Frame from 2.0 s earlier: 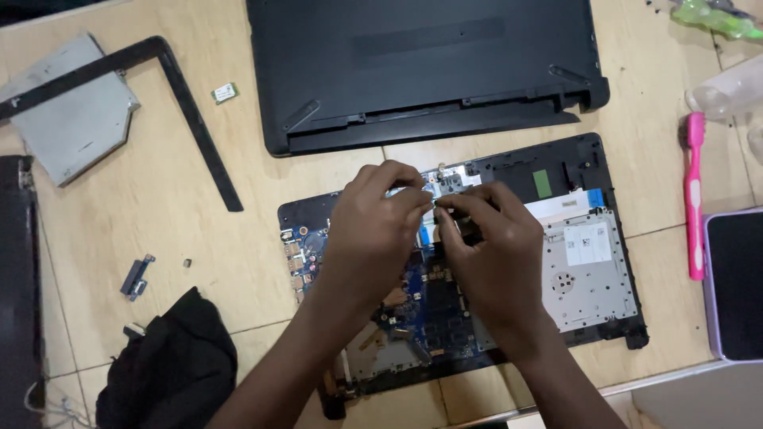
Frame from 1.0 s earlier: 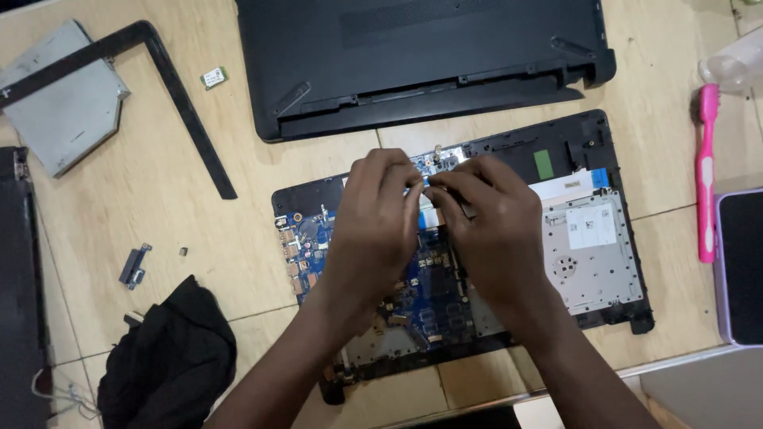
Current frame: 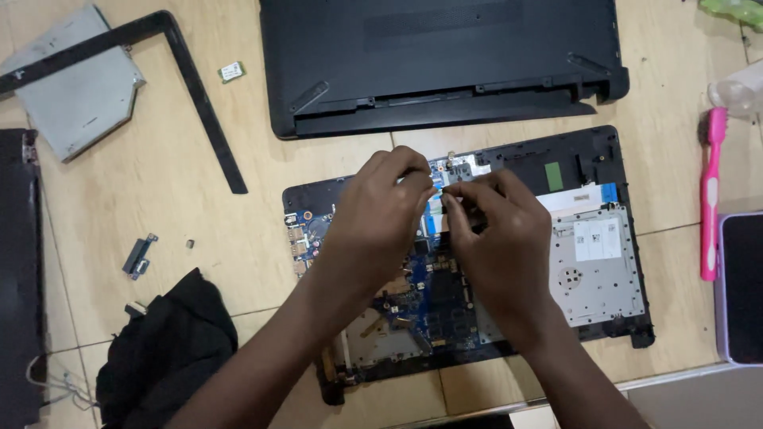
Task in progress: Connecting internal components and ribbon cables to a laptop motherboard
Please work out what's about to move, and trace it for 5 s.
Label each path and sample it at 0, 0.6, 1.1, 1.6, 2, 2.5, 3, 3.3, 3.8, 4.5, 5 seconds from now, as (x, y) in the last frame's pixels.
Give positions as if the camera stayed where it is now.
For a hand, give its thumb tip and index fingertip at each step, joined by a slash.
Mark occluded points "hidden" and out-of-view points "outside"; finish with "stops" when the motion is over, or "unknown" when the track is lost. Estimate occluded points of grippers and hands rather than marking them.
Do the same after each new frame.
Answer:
right hand: (451, 193)/(450, 188) (459, 199)/(450, 191) (458, 202)/(454, 192) (463, 190)/(463, 185) (451, 193)/(454, 184) (446, 190)/(444, 182) (437, 203)/(440, 182) (442, 199)/(442, 186) (447, 202)/(449, 179) (458, 201)/(459, 178) (454, 203)/(462, 186)

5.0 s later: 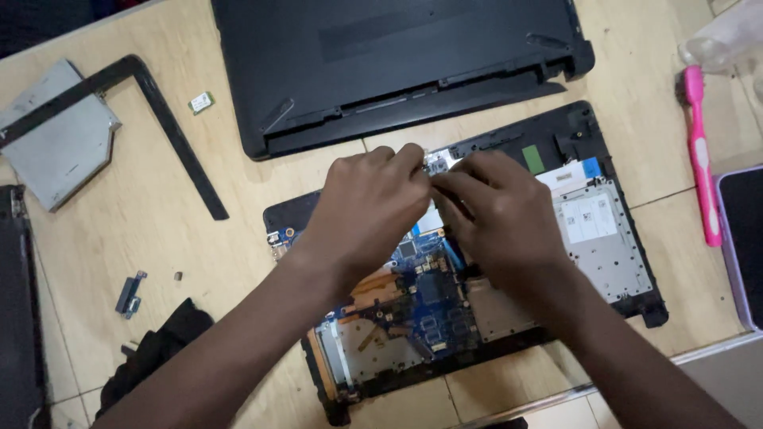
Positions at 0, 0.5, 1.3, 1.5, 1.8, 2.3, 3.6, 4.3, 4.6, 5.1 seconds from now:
narrow ribbon cable with blue tab: hidden (408, 183) (405, 181) (405, 180) (406, 180) (404, 181) (411, 189) (397, 182) stops
left hand: (414, 184)/(409, 183) (396, 176)/(410, 169) (368, 186)/(392, 173) (366, 185)/(390, 177) (366, 182)/(393, 167) (372, 185)/(398, 162) (368, 187)/(368, 157) (379, 186)/(383, 176) (377, 189)/(378, 175) (384, 186)/(384, 174)
right hand: (430, 197)/(434, 178) (410, 200)/(423, 181) (412, 187)/(418, 188) (406, 187)/(421, 185) (411, 194)/(425, 181) (409, 193)/(417, 178) (413, 205)/(420, 191) (399, 185)/(401, 173) (393, 171)/(393, 192) (387, 176)/(393, 201)

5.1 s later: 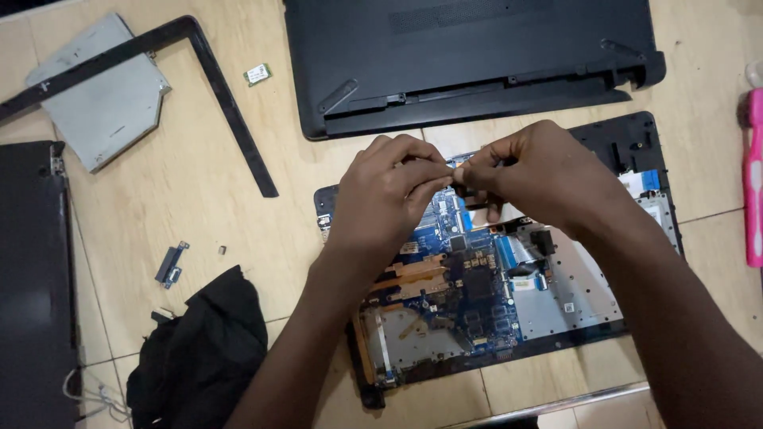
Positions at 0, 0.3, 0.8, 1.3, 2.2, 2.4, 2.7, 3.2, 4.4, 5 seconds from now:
narrow ribbon cable with blue tab: (457, 180) (450, 176) (450, 183) (453, 179) (454, 181) (456, 183) (455, 188) (476, 189) stops
left hand: (448, 180)/(448, 168) (415, 179)/(440, 159) (414, 180)/(428, 160) (420, 185)/(427, 158) (420, 186)/(427, 159) (418, 186)/(427, 161) (423, 191)/(428, 163) (426, 194)/(429, 162) (422, 190)/(426, 172) (418, 174)/(424, 165)
right hand: (455, 171)/(460, 196) (455, 180)/(457, 191) (447, 183)/(460, 184) (455, 184)/(457, 178) (454, 186)/(457, 180) (454, 185)/(460, 180) (453, 193)/(455, 180) (488, 185)/(489, 149) (490, 193)/(477, 155) (484, 187)/(477, 159)

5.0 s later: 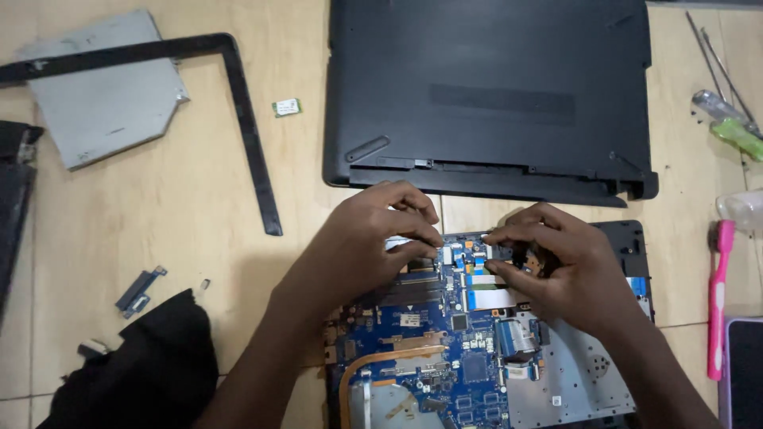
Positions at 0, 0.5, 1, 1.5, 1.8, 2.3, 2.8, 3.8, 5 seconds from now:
narrow ribbon cable with blue tab: (478, 263) (478, 263) (479, 261) (457, 260) (458, 261) (458, 263) (459, 265) (477, 263) (474, 254)
left hand: (433, 249)/(441, 241) (433, 251)/(439, 247) (447, 283)/(450, 266) (447, 270)/(449, 259) (448, 273)/(446, 255) (446, 276)/(448, 261) (444, 276)/(446, 262) (470, 270)/(447, 256) (430, 260)/(442, 243)
right hand: (490, 269)/(487, 241) (489, 271)/(484, 240) (492, 277)/(482, 246) (476, 273)/(467, 245) (481, 278)/(467, 249) (474, 277)/(465, 245) (478, 271)/(454, 247) (496, 264)/(493, 236) (494, 266)/(494, 240)

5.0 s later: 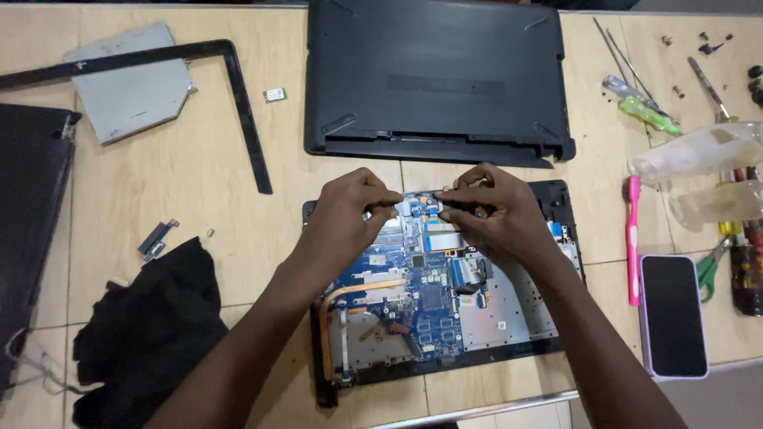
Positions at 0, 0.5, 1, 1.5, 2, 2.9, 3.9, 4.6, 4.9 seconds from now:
left hand: (391, 210)/(400, 196) (391, 210)/(400, 199) (410, 218)/(404, 194) (394, 208)/(397, 188) (392, 212)/(393, 208) (408, 218)/(410, 217) (402, 217)/(406, 208) (408, 195)/(394, 202) (404, 197)/(393, 205)
right hand: (443, 214)/(441, 192) (446, 213)/(441, 190) (443, 214)/(441, 191) (443, 215)/(439, 190) (442, 220)/(437, 187) (415, 234)/(423, 212) (425, 238)/(419, 211) (427, 234)/(416, 215) (427, 230)/(414, 218)

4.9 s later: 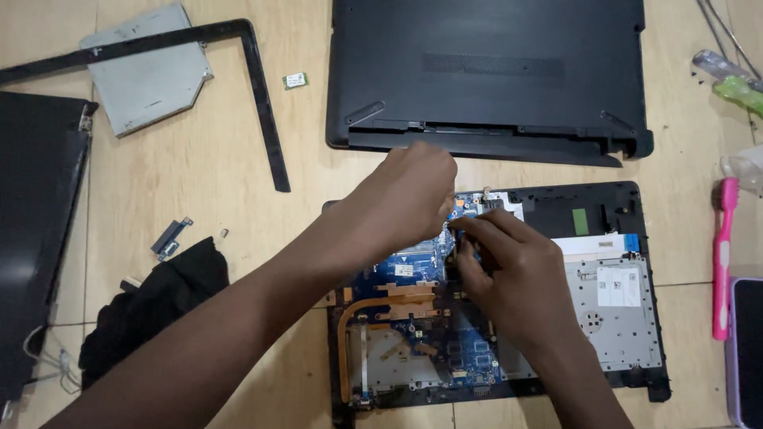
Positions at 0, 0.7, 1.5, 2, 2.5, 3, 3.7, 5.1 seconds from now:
left hand: (439, 198)/(426, 206) (446, 224)/(445, 212) (419, 211)/(442, 225) (430, 222)/(427, 226) (437, 216)/(439, 228) (441, 218)/(424, 233) (422, 226)/(434, 230) (412, 243)/(449, 202)
right hand: (465, 240)/(449, 225) (467, 254)/(456, 229) (466, 251)/(461, 225) (465, 253)/(461, 227) (460, 268)/(451, 228) (445, 287)/(448, 225) (466, 268)/(455, 227) (530, 254)/(547, 207)

